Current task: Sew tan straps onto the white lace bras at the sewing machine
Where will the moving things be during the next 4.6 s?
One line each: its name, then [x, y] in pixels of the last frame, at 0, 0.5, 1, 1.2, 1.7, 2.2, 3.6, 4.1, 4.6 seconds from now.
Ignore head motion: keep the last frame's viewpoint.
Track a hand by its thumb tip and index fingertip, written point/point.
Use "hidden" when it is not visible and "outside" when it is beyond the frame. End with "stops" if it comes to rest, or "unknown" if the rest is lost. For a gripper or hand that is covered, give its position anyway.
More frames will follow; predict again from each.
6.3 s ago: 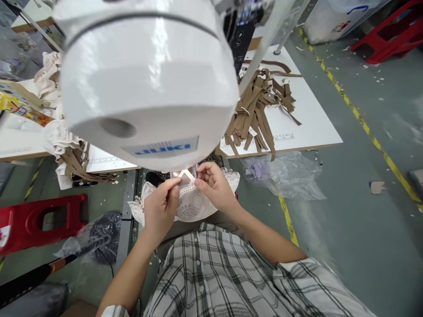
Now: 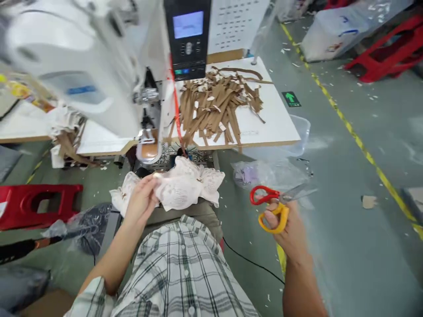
white lace bra with tan strap: [185, 187] [177, 192] [177, 191] [179, 190] [179, 192] [179, 188] [187, 194] [178, 191] [184, 190]
scissors with red and yellow handles: hidden [195, 211] [179, 192] [179, 190] [178, 192] [226, 164] [255, 117] stops
left hand: [157, 179]/[155, 178] [144, 191]/[149, 188] [145, 183]/[151, 180] [146, 182]/[152, 178] [148, 182]/[153, 182] [142, 179]/[147, 181] [161, 184]/[166, 185] [116, 179]/[126, 177] outside

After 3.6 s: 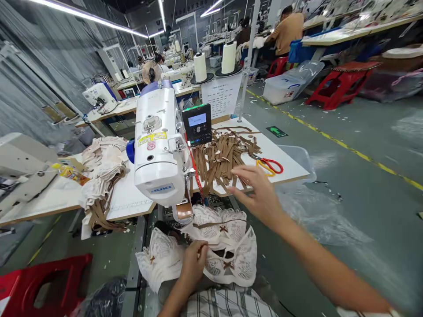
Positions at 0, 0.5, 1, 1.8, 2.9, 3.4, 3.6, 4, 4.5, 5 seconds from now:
red thread snips on a red cord: hidden hidden hidden hidden hidden hidden hidden hidden [206, 193] [282, 221]
left hand: [205, 245]/[210, 245] [181, 249]/[188, 245] [181, 155]/[187, 148] [185, 154]/[188, 151] [194, 158]/[191, 163] [199, 173]/[182, 187] unknown
right hand: [231, 189]/[230, 176] [200, 170]/[198, 175] [222, 171]/[216, 177] [196, 151]/[184, 144] [219, 161]/[210, 164] [198, 162]/[192, 161] [220, 186]/[215, 173] [197, 180]/[198, 189] [207, 187]/[203, 189] [275, 202]/[271, 201]

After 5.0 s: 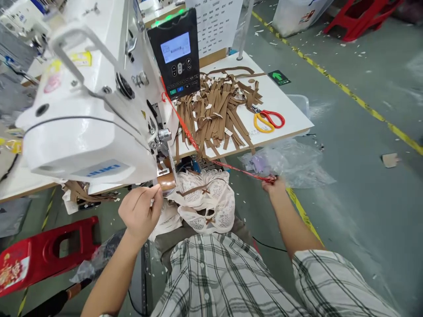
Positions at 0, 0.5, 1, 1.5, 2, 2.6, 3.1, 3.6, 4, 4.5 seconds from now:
red thread snips on a red cord: [270, 180] [184, 211] [175, 206] [189, 197] [185, 185] [176, 175] [170, 176] [215, 203] [186, 204] [220, 173]
left hand: [159, 192]/[161, 190] [164, 195]/[166, 192] [163, 201]/[164, 199] [152, 180]/[154, 187] [155, 179]/[154, 190] [155, 178]/[154, 187] [155, 178]/[154, 190] [176, 204]/[178, 199] [170, 189]/[171, 193] [162, 182]/[164, 195]
right hand: [266, 162]/[261, 161] [184, 196]/[178, 210] [174, 195]/[171, 208] [183, 192]/[180, 197] [173, 182]/[175, 185] [165, 178]/[162, 172] [162, 175]/[159, 172] [208, 209]/[216, 208] [186, 188]/[183, 203] [216, 173]/[216, 170]

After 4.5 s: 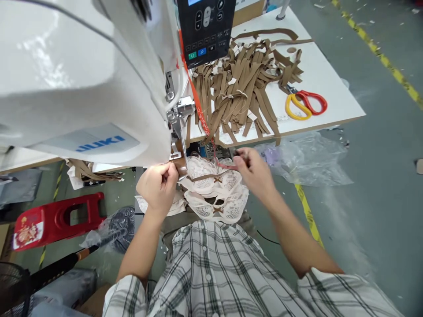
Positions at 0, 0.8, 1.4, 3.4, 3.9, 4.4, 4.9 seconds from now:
white lace bra with tan strap: [215, 192] [215, 192] [215, 192] [215, 189] [218, 186] [217, 210] [189, 222]
left hand: [170, 166]/[172, 181] [169, 161]/[170, 175] [169, 161]/[170, 173] [195, 201]/[197, 201] [224, 192]/[225, 188] [201, 193]/[208, 203] [183, 205]/[184, 218]
right hand: [234, 160]/[233, 157] [234, 172]/[233, 162] [192, 171]/[187, 167] unknown

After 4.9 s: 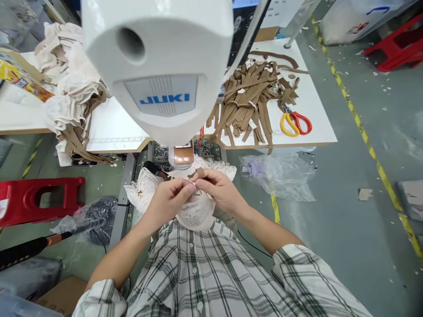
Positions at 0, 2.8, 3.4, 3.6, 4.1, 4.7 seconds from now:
white lace bra with tan strap: [197, 201] [194, 166] [189, 167] [188, 167] [192, 168] [218, 191]
left hand: [192, 186]/[190, 199] [184, 172]/[180, 155] [169, 158]/[171, 161] [167, 159]/[170, 163] [162, 157]/[165, 160] [195, 172]/[202, 178]

